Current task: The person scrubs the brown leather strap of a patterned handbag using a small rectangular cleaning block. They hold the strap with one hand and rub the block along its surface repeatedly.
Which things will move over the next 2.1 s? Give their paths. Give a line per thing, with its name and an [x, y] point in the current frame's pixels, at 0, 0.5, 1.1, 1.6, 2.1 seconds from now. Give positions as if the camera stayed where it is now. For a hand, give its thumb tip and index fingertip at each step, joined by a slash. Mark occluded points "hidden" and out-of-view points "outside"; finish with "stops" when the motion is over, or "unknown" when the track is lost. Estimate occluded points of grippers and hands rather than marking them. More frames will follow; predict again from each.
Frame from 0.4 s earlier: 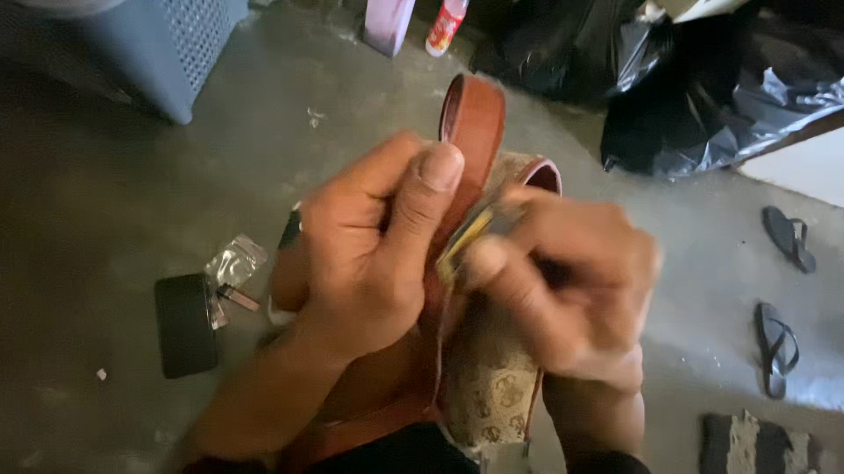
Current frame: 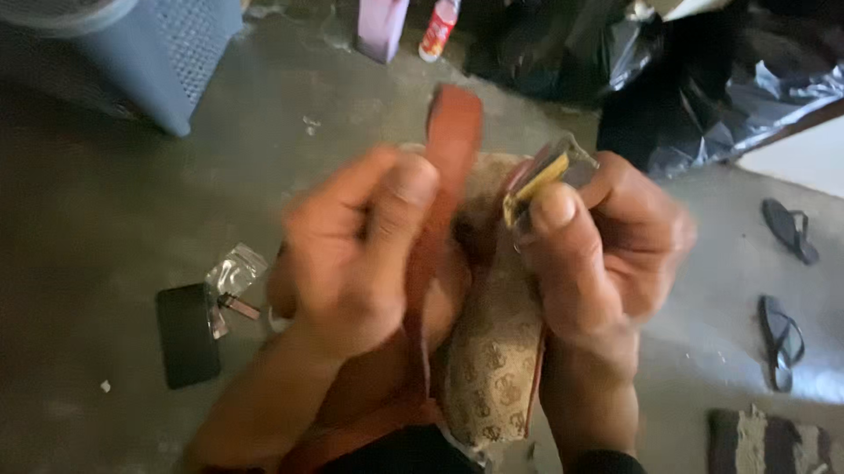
patterned handbag with brown leather strap: [485, 313] [470, 329] [464, 342] [460, 355] [467, 337]
small grey and yellow cleaning block: [543, 180] [466, 280] [442, 268] [429, 289] [457, 267]
left hand: [424, 184]/[403, 252] [396, 150]/[374, 227] [411, 181]/[379, 253] [431, 195]/[389, 260] [437, 197]/[384, 263]
right hand: [543, 185]/[543, 246] [474, 271]/[480, 233] [448, 277]/[462, 288] [453, 282]/[503, 308] [447, 311]/[470, 330]

